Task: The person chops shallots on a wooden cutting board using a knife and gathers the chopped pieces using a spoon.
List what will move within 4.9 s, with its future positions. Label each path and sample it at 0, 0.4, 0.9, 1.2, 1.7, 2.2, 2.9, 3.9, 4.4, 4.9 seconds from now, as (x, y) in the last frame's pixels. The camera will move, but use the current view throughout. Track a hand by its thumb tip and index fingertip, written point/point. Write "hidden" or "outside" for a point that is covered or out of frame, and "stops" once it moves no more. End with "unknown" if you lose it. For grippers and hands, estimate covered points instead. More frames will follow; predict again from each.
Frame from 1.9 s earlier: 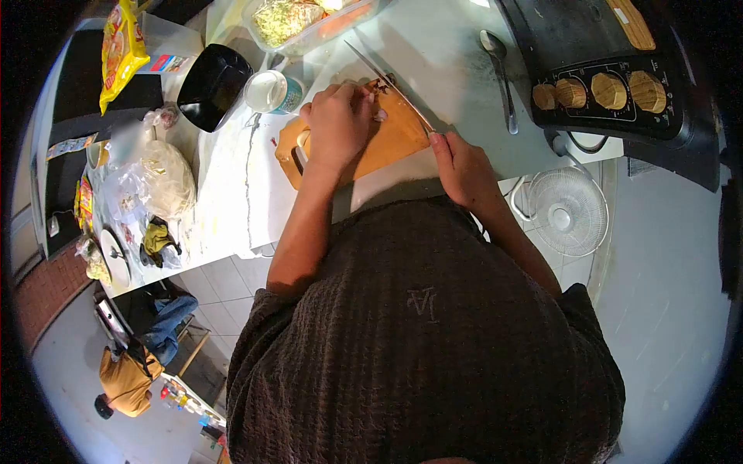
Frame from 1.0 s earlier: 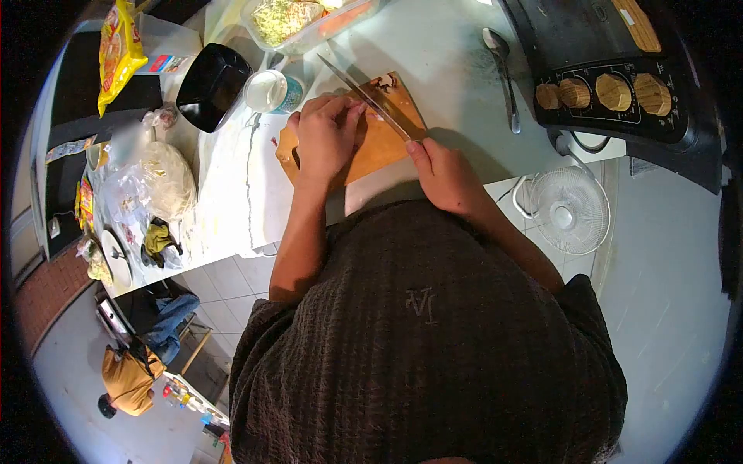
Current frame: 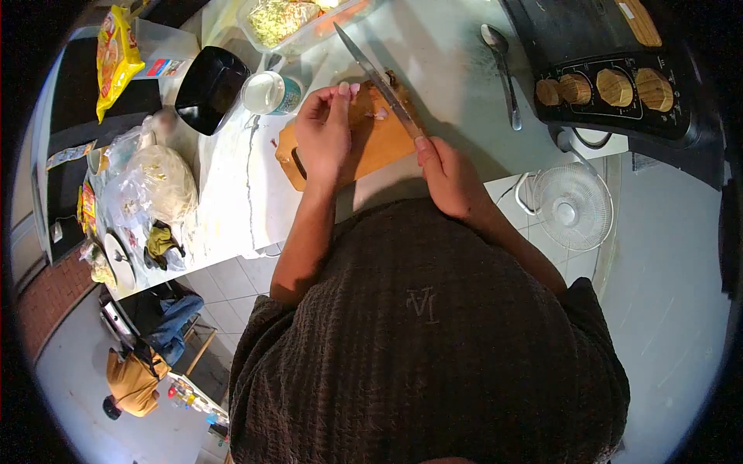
kitchen knife: (388, 95) (376, 112) (383, 104) (390, 97) (405, 83) (392, 97) (380, 105) (380, 108) (392, 116) (381, 115)
peeled purple shallot: (354, 88) (353, 96) (352, 105) (358, 102) (355, 107) (352, 111) (372, 108) (371, 106) (367, 108) (366, 110)
left hand: (347, 85)/(349, 87) (340, 91)/(349, 98) (346, 106)/(354, 109) (350, 104)/(347, 104) (375, 92)/(376, 85) (345, 115)/(343, 109) (361, 105)/(356, 103) (359, 108)/(358, 103) stops
right hand: (419, 140)/(421, 156) (420, 157)/(426, 161) (420, 154)/(427, 161) (425, 150)/(435, 162) (437, 128)/(446, 145) (425, 142)/(436, 158) (414, 146)/(424, 160) (412, 145)/(425, 160) (422, 160)/(434, 171) (416, 157)/(426, 167)

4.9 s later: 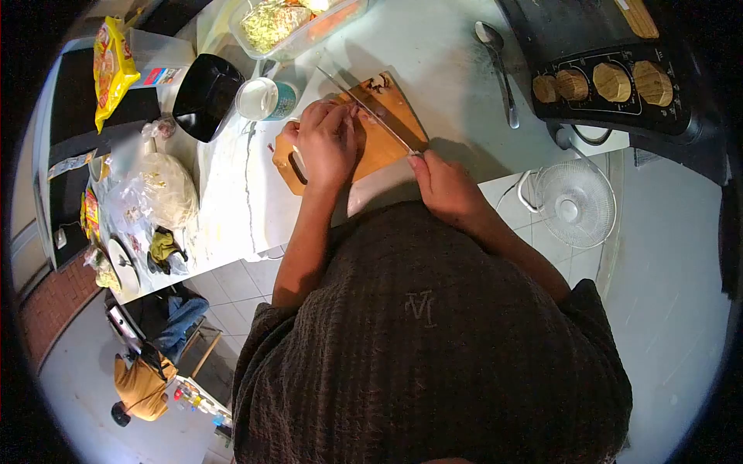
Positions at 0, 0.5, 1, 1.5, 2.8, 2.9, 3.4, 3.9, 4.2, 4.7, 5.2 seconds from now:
kitchen knife: (375, 117) (373, 115) (381, 117) (383, 105) (375, 114) (375, 114) (375, 108) (373, 111) (372, 111) (371, 110) (382, 115)

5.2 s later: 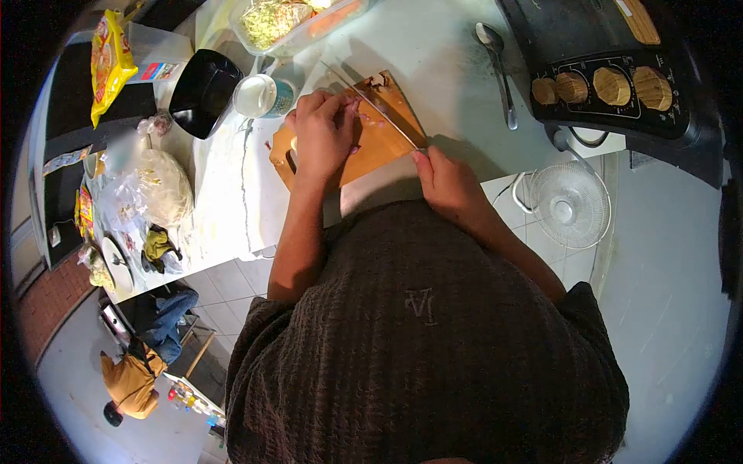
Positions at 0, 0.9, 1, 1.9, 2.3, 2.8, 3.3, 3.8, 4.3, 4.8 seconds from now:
kitchen knife: (381, 114) (373, 111) (381, 115) (378, 118) (381, 119) (389, 125) (393, 112) (392, 115) (396, 117) (398, 125)
peeled purple shallot: (355, 106) (354, 104) (353, 104) (349, 105) (352, 105) (363, 117) stops
left hand: (355, 107)/(351, 102) (350, 105)/(348, 102) (350, 105)/(346, 102) (344, 109)/(344, 103) (346, 111)/(345, 105) (328, 109)/(326, 106) (324, 101)/(323, 96) (324, 109)/(323, 103) (344, 123)/(347, 105) (354, 124)/(362, 103)
right hand: (416, 154)/(429, 166) (407, 148)/(422, 161) (414, 154)/(429, 167) (408, 153)/(425, 163) (413, 157)/(432, 163) (428, 167)/(444, 180) (428, 149)/(446, 159) (438, 151)/(450, 161) (437, 152)/(453, 158) (436, 160)/(457, 161)

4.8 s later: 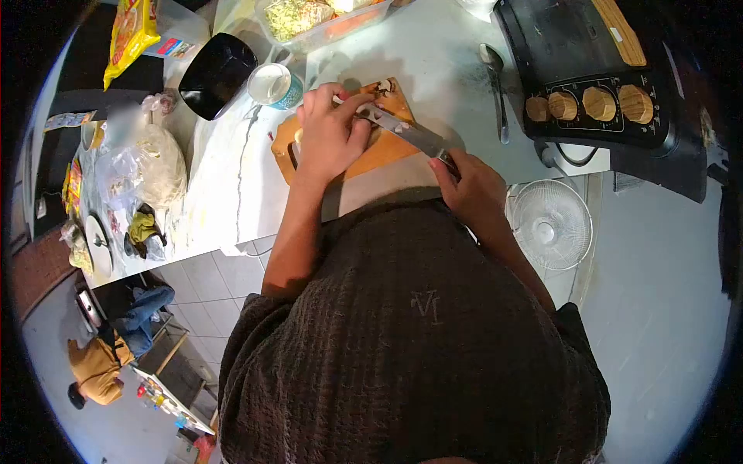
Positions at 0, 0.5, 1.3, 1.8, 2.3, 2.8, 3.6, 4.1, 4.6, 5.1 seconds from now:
kitchen knife: (401, 128) (401, 129) (393, 131) (409, 115) (396, 120) (388, 113) (388, 118) (387, 118) (384, 120) (380, 122)
left hand: (360, 122)/(370, 103) (372, 140)/(387, 125) (356, 133)/(366, 116) (342, 111)/(343, 97) (342, 121)/(348, 95) (350, 127)/(358, 91) (351, 129)/(361, 90) (353, 130)/(363, 91) (347, 131)/(358, 92) (344, 132)/(357, 91)
right hand: (433, 163)/(452, 166) (429, 160)/(446, 163) (424, 161)/(442, 165) (443, 160)/(454, 170) (434, 158)/(439, 172) (430, 135)/(444, 144) (425, 140)/(441, 153) (427, 141)/(440, 154) (423, 144)/(437, 156) (416, 148)/(430, 160)

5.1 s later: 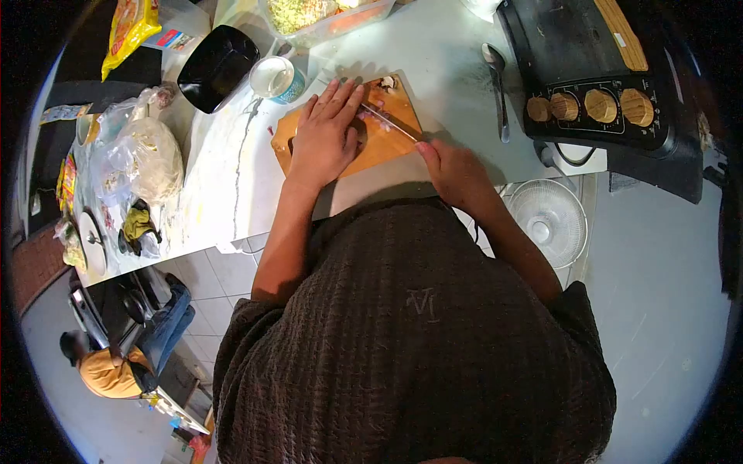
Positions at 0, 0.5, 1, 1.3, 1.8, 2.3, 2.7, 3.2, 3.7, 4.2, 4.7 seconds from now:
kitchen knife: (383, 118) (380, 120) (376, 122) (374, 125) (383, 115) (384, 112) (388, 102) (386, 103) (386, 106) stops
right hand: (419, 145)/(432, 158) (417, 147)/(428, 160) (413, 151)/(425, 163) (408, 150)/(421, 160) (424, 133)/(437, 145) (425, 130)/(438, 140) (432, 115)/(439, 125) (430, 117)/(442, 132) (430, 120)/(442, 133) (425, 125)/(436, 134) (425, 125)/(440, 137)

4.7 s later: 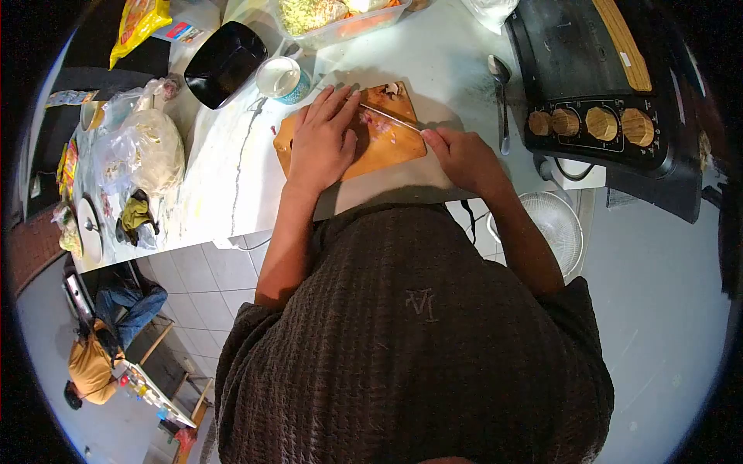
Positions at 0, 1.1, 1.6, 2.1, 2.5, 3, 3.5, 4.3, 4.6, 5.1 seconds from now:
kitchen knife: (385, 116) (381, 122) (377, 125) (374, 126) (378, 117) (379, 112) (380, 108) (376, 115) (374, 120) (365, 131)
right hand: (426, 134)/(440, 146) (417, 143)/(430, 155) (414, 150)/(430, 163) (408, 153)/(423, 167) (421, 135)/(434, 149) (418, 125)/(425, 134) (423, 117)/(435, 128) (416, 129)/(431, 141) (415, 136)/(429, 149) (399, 153)/(413, 168)

